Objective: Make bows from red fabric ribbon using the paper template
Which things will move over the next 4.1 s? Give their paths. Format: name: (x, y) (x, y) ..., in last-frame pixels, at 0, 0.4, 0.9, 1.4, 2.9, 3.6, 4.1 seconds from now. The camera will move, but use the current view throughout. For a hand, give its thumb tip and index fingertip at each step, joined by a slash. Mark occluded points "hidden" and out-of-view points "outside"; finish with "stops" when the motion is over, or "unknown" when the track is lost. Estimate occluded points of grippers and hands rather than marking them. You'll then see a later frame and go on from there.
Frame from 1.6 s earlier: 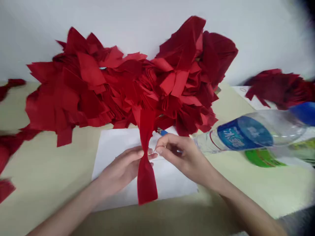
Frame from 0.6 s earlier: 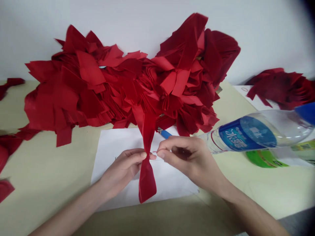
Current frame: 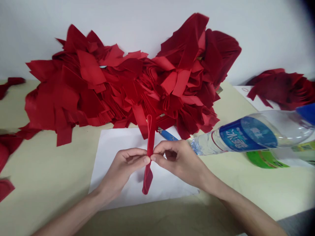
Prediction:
red ribbon bow: (150, 157) (149, 157) (143, 156) (163, 213) (153, 167) (151, 184) (158, 181)
clear plastic bottle with blue label: (259, 132) (259, 132) (259, 132) (262, 134) (260, 143) (261, 149) (261, 150)
left hand: (152, 157)/(153, 159) (152, 161)/(151, 158) (145, 152)/(148, 159) (162, 216)/(169, 228) (155, 166)/(156, 174) (155, 190)/(153, 198) (151, 183)/(153, 191)
right hand: (155, 155)/(154, 162) (154, 157)/(153, 163) (156, 154)/(152, 160) (166, 193)/(170, 194) (169, 178)/(165, 186) (164, 181)/(166, 190) (166, 162)/(160, 167)

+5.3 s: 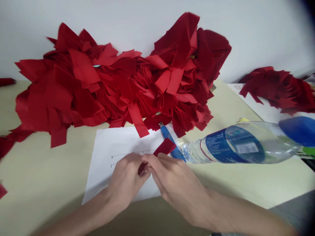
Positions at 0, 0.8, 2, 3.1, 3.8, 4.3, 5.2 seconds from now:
red ribbon bow: (148, 163) (156, 202) (159, 186) (146, 175) (152, 160) (153, 163) (144, 162)
clear plastic bottle with blue label: (247, 143) (246, 144) (244, 141) (242, 148) (249, 148) (248, 147) (256, 138)
left hand: (145, 166)/(146, 172) (156, 203)/(161, 209) (156, 188)/(158, 192) (151, 178)/(151, 185) (155, 157)/(158, 166) (154, 156)/(158, 162) (148, 160)/(148, 165)
right hand: (158, 170)/(145, 164) (162, 182)/(161, 185) (165, 172)/(162, 179) (160, 173)/(159, 179) (155, 160)/(159, 163) (155, 161)/(155, 169) (167, 143)/(167, 149)

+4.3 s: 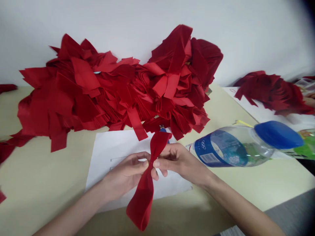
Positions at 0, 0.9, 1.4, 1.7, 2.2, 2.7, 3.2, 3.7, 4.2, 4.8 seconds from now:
red ribbon bow: (151, 165) (143, 165) (130, 154) (128, 152) (127, 155) (126, 152) (126, 150) (128, 153) (129, 153) (130, 147)
blue utility knife: (164, 131) (164, 131) (169, 150) (163, 147) (148, 156) (153, 158) (154, 159) (155, 162) (154, 162) (166, 143)
clear plastic bottle with blue label: (235, 147) (245, 138) (247, 133) (240, 134) stops
thin white thread: hidden (156, 159) (146, 153) (141, 153) (134, 154) (133, 153) hidden hidden hidden hidden
left hand: (152, 158)/(156, 164) (146, 162)/(147, 167) (133, 149)/(135, 154) (131, 147)/(133, 152) (131, 151)/(131, 158) (130, 149)/(131, 155) (131, 146)/(130, 155) (134, 148)/(132, 157) (133, 148)/(131, 156) (133, 143)/(135, 154)
right hand: (153, 162)/(153, 170) (165, 145)/(165, 151) (161, 143)/(167, 139) (157, 146)/(158, 137) (146, 156)/(139, 154) (145, 163)/(150, 159) (147, 158)/(151, 166) (144, 160)/(150, 168) (145, 157)/(150, 166) (157, 143)/(158, 134)

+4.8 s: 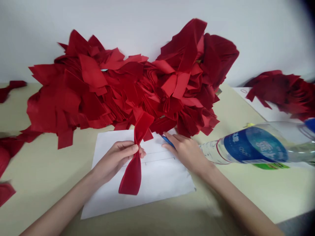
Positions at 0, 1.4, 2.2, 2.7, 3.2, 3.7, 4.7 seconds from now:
red ribbon bow: (137, 148) (149, 159) (149, 156) (146, 157) (147, 154) (147, 153) (147, 151)
blue utility knife: (173, 146) (180, 150) (180, 150) (180, 150) (180, 150) (180, 150) hidden
left hand: (140, 145)/(142, 156) (150, 158)/(155, 157) (152, 161)/(153, 154) (148, 156)/(152, 150) (148, 154)/(151, 146) (148, 155)/(148, 152) (143, 158)/(146, 154)
right hand: (164, 145)/(164, 135) (155, 159)/(154, 165) (149, 153)/(149, 158) (153, 152)/(153, 157) (150, 152)/(150, 158) (150, 151)/(149, 157) (168, 129)/(157, 145)

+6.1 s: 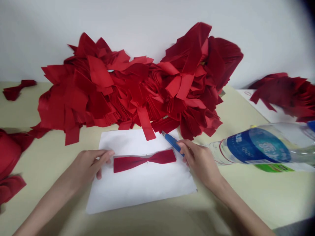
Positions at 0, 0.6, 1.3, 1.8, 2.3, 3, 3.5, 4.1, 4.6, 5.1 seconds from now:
left hand: (113, 152)/(111, 162) (112, 154)/(112, 151) (144, 183)/(141, 163) (146, 187)/(144, 162) (144, 184)/(143, 162) (143, 183)/(142, 163) (142, 182)/(142, 162) (139, 162)/(142, 154) (150, 156)/(152, 160) (148, 160)/(151, 164)
right hand: (181, 143)/(179, 149) (173, 155)/(170, 151) (172, 160)/(166, 158) (172, 159)/(168, 155) (176, 160)/(170, 156) (184, 161)/(179, 156) (180, 164)/(171, 158) (153, 161)/(148, 158) (155, 158)/(152, 157) (154, 161)/(151, 161)

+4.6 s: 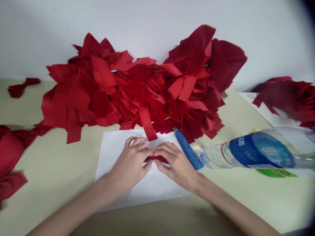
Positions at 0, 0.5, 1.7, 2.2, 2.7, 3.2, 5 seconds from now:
red ribbon bow: (153, 158) (152, 161) (154, 166) (146, 154) (142, 151) (135, 154) hidden
thin white thread: hidden hidden hidden (155, 167) (160, 160) (163, 168) (154, 158)
left hand: (150, 157)/(153, 161) (148, 161)/(151, 165) (148, 168)/(152, 171) (143, 155)/(146, 157) (140, 153)/(143, 158) (131, 156)/(132, 162) unknown
right hand: (156, 159)/(153, 158) (155, 162)/(152, 162) (163, 161)/(162, 165) (162, 171)/(163, 178) (178, 165)/(180, 172) (182, 173)/(186, 180) (190, 164)/(190, 171)

